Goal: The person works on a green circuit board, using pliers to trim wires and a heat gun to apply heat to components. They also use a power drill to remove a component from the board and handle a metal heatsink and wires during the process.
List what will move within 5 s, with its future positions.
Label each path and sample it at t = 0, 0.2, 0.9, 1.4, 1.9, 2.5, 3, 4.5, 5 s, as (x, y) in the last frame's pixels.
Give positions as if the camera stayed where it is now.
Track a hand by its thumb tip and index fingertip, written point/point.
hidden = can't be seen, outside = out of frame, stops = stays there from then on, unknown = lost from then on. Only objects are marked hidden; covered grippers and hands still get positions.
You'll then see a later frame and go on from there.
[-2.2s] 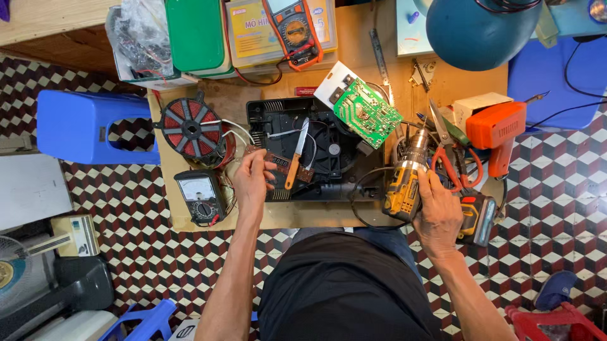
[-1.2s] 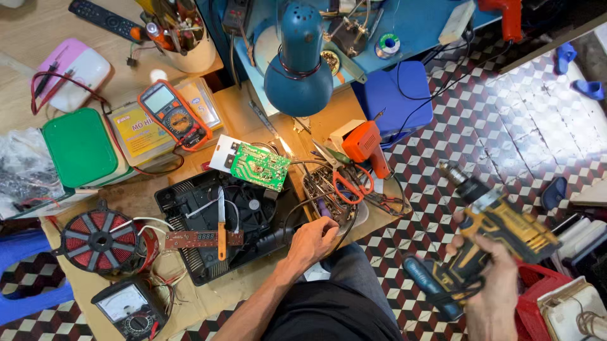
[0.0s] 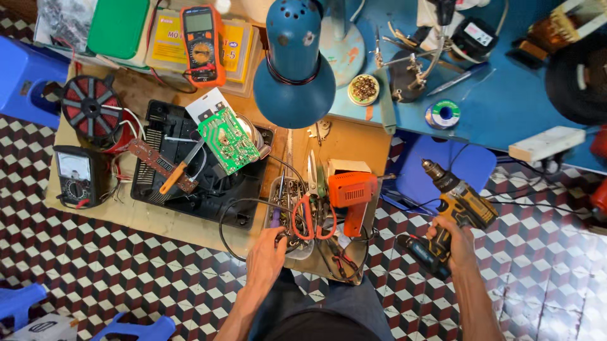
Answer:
yellow and black cordless drill: (456, 210) (432, 160) (379, 128) (358, 141) stops
orange soldering gun: (353, 191) (353, 191) (353, 191) (353, 191) (353, 191) (353, 191) (348, 187) (348, 229) (353, 215)
bent length of silver solder wire: hidden hidden hidden hidden hidden hidden (196, 262) (103, 136) (105, 122)
left hand: (283, 237)/(281, 227) (288, 236)/(284, 227) (283, 229)/(278, 219) (293, 223)/(291, 219) (304, 222)/(297, 226) (295, 217)/(297, 226) (190, 271)/(193, 264) (103, 142)/(112, 134) (108, 132)/(122, 129)
right hand: (440, 217)/(435, 221) (418, 179)/(418, 180) (370, 119)/(369, 120) (437, 173)/(436, 167) (398, 270)/(397, 263) (390, 259)/(390, 252) (334, 213)/(363, 202) (322, 219)/(328, 220) (327, 210)/(331, 213)

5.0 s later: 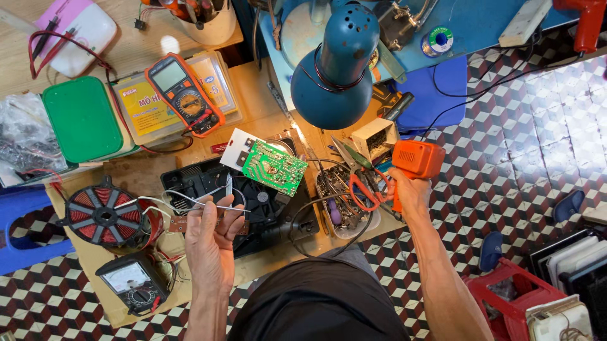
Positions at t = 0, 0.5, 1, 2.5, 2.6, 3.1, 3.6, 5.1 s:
orange soldering gun: (416, 160) (416, 158) (416, 160) (417, 162) (430, 168) (373, 193) (330, 189) (326, 186)
bent length of silver solder wire: (196, 201) (193, 207) (192, 206) (193, 200) (192, 197) (194, 161) (201, 160) (210, 161)
left hand: (207, 207)/(210, 200) (203, 212)/(206, 206) (200, 212)/(204, 203) (222, 206)/(218, 199) (226, 200)/(224, 195) (235, 170)/(228, 166) (240, 169)/(233, 166) (247, 171)/(240, 167)
right hand: (391, 170)/(393, 172) (393, 168)/(397, 169) (393, 171)/(397, 170) (396, 172)/(399, 172) (403, 173)/(409, 167) (350, 207)/(351, 196) (312, 208)/(313, 202) (307, 208)/(308, 200)

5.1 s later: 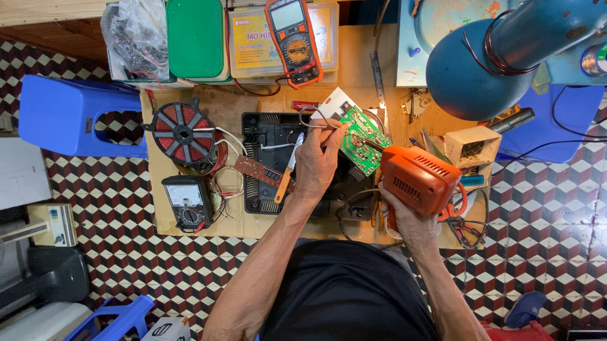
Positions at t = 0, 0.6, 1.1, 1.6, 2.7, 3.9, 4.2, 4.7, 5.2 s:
bent length of silver solder wire: (311, 109) (311, 110) (310, 110) (310, 110) (310, 110) (328, 123) (316, 119) (312, 119) (311, 119)

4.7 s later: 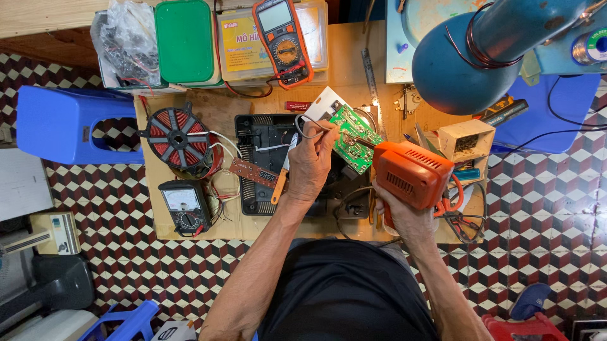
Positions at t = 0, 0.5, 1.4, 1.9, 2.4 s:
bent length of silver solder wire: (302, 117) (301, 117) (316, 121) (302, 117) (301, 116)

